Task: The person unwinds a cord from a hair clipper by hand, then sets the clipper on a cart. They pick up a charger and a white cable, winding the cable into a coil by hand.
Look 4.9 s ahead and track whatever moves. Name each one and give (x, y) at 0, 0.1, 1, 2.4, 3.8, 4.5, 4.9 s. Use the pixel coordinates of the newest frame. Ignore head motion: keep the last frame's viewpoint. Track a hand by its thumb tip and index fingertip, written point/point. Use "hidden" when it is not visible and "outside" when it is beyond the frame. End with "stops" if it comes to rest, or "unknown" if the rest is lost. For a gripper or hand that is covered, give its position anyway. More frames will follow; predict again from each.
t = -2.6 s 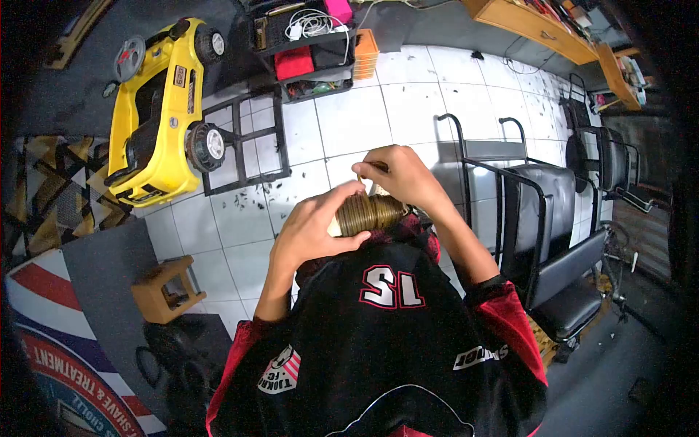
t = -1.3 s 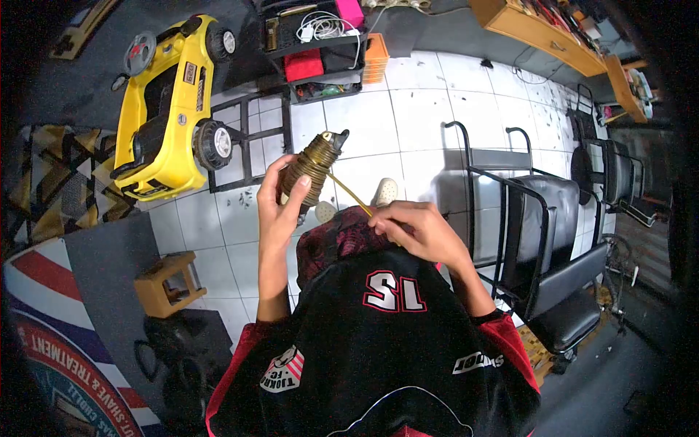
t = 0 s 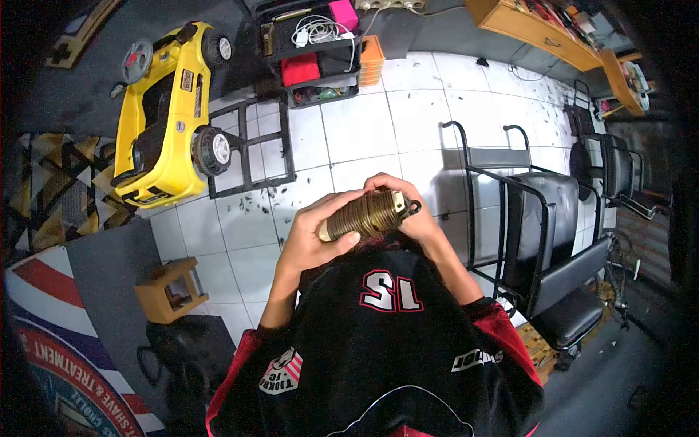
gold hair clipper with wrapped cord: (365, 215) (363, 212) (317, 200) (285, 71) (281, 34) stops
left hand: (357, 235)/(359, 194) (355, 228)/(355, 189) (296, 213)/(306, 188) (273, 82)/(289, 59) (276, 39)/(292, 34) stops
right hand: (371, 206)/(365, 193) (369, 196)/(366, 184) (335, 195)/(332, 191) (283, 81)/(294, 63) (284, 42)/(289, 41) (290, 48)/(291, 44) (296, 40)/(296, 37)

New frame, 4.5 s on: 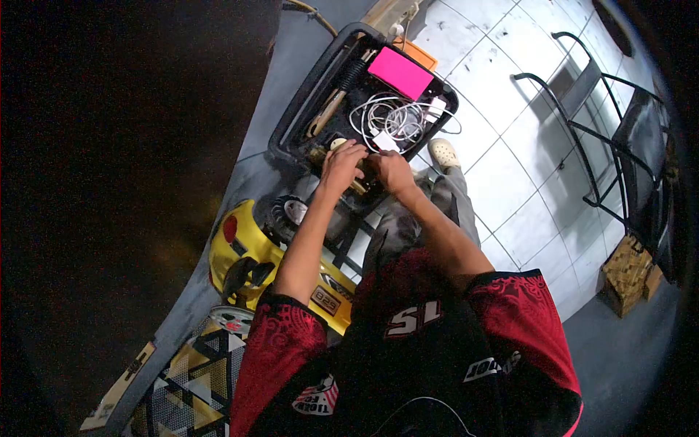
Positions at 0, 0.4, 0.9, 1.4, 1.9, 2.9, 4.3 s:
gold hair clipper with wrapped cord: (352, 160) (351, 159) (353, 159) (356, 155) (415, 253) (465, 274) (493, 244)
left hand: (358, 173)/(365, 155) (355, 174)/(366, 156) (362, 166)/(361, 158) (361, 161)/(365, 147) (429, 243)/(435, 238) (404, 261)/(490, 234) (470, 231)/(468, 195)
right hand: (377, 165)/(372, 157) (383, 159)/(376, 151) (373, 165)/(370, 149) (365, 176)/(368, 153) (454, 260)/(427, 223) (552, 248)/(588, 225) (527, 263)/(537, 258)

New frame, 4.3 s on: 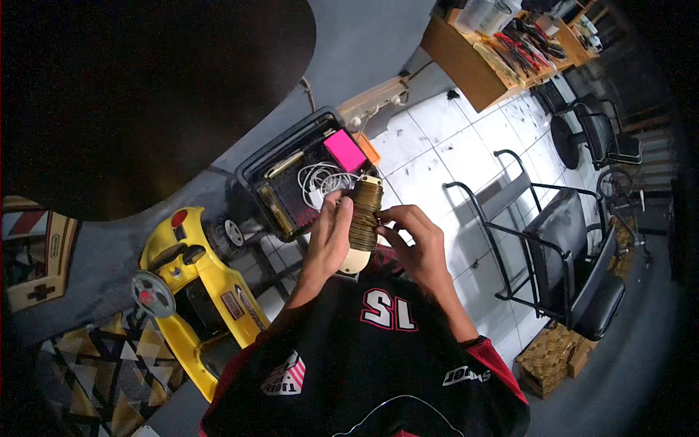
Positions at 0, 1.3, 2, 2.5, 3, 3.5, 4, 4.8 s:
gold hair clipper with wrapped cord: (363, 222) (356, 228) (366, 233) (377, 250) (356, 235) stops
left hand: (345, 199)/(352, 195) (333, 200)/(350, 201) (350, 227)/(347, 210) (365, 248)/(347, 214) (342, 226)/(335, 211) (361, 244)/(336, 211) (362, 235)/(338, 211) (356, 229)/(335, 219)
right hand: (383, 230)/(385, 218) (376, 242)/(375, 229) (389, 230)/(393, 221) (385, 223)/(377, 215) (388, 244)/(390, 229) (381, 245)/(385, 237) (379, 241)/(381, 230) (386, 248)/(379, 231)

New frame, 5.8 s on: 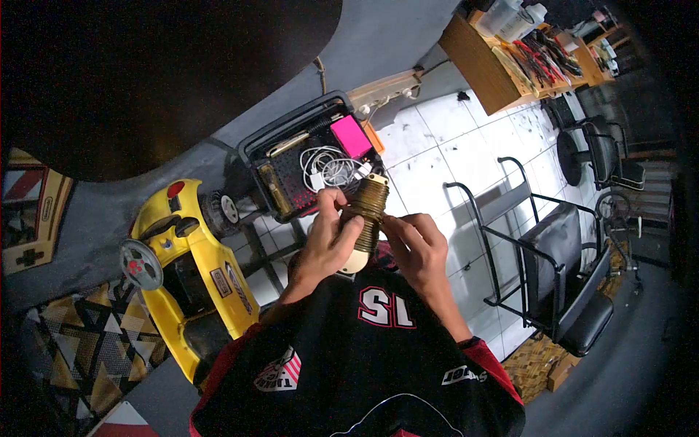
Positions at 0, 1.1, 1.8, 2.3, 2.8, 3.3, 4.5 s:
gold hair clipper with wrapped cord: (366, 219) (374, 211) (379, 213) (380, 214) (383, 213) (386, 211) (375, 248)
left hand: (355, 214)/(339, 201) (375, 225)/(353, 202) (373, 225)/(361, 210) (373, 225)/(361, 211) (368, 224)/(365, 213) (374, 225)/(370, 206) (378, 270)/(372, 224)
right hand: (390, 229)/(390, 219) (390, 238)/(391, 223) (393, 238)/(397, 234) (388, 237)/(392, 231) (390, 236)/(392, 226) (387, 235)/(394, 232) (396, 241)/(396, 234)

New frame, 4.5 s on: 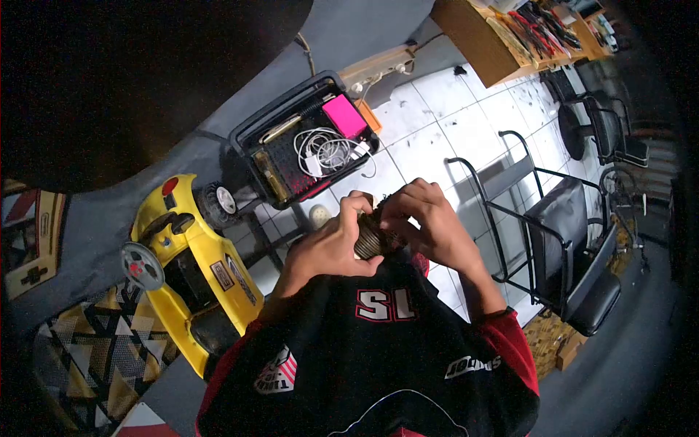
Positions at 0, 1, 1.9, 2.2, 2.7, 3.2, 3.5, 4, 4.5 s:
gold hair clipper with wrapped cord: (371, 233) (369, 228) (329, 201) (307, 192) (282, 176) (285, 176) (287, 173) (285, 168) (285, 168)
white charger with cable: (315, 163) (315, 163) (315, 163) (315, 163) (315, 163) (315, 163) (321, 158) (324, 146) (336, 159)
second white charger with cable: (339, 151) (339, 151) (339, 151) (339, 151) (339, 151) (339, 151) (339, 151) (341, 137) (351, 138)
left hand: (377, 255)/(367, 207) (378, 252)/(346, 175) (314, 204)/(303, 167) (276, 178)/(291, 179) (286, 154)/(276, 148) (289, 157)/(276, 145) (293, 160)/(278, 149) (331, 150)/(325, 137) (337, 169)/(339, 145)
right hand: (393, 224)/(393, 217) (371, 210)/(369, 197) (350, 185)/(345, 188) (333, 188)/(332, 187) (290, 193)/(303, 177) (302, 182)/(303, 177) (313, 168)/(318, 153) (329, 159)/(336, 136) (359, 162)/(348, 128)

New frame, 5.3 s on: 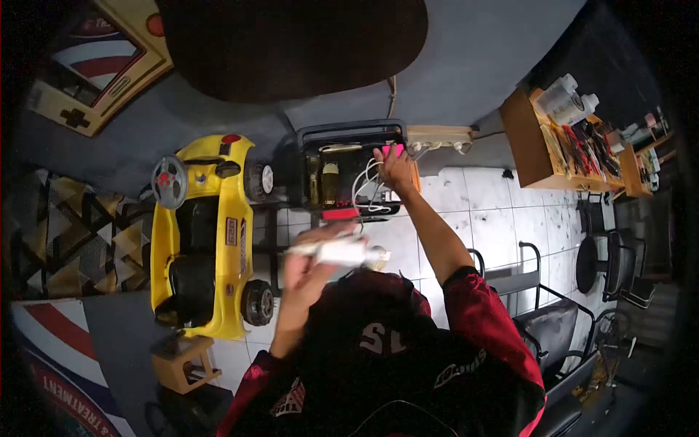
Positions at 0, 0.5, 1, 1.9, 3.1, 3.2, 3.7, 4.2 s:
white charger with cable: (340, 252) (362, 199) (326, 176) (344, 274) (481, 324) (486, 339) (517, 348) (524, 357)
second white charger with cable: (374, 186) (356, 169) (369, 185) (374, 190) stops
left hand: (328, 262)/(325, 241) (377, 192)/(368, 185) (335, 162)/(327, 165) (327, 245)/(343, 227) (474, 326)/(479, 309) (478, 345)/(482, 328) (514, 353)/(516, 344) (528, 363)/(525, 356)
right hand: (375, 153)/(393, 146) (369, 167)/(375, 153) (384, 148)/(393, 146) (366, 263)/(354, 242) (492, 330)/(497, 311) (501, 339)/(502, 323) (540, 349)/(538, 345) (529, 337)/(528, 332)

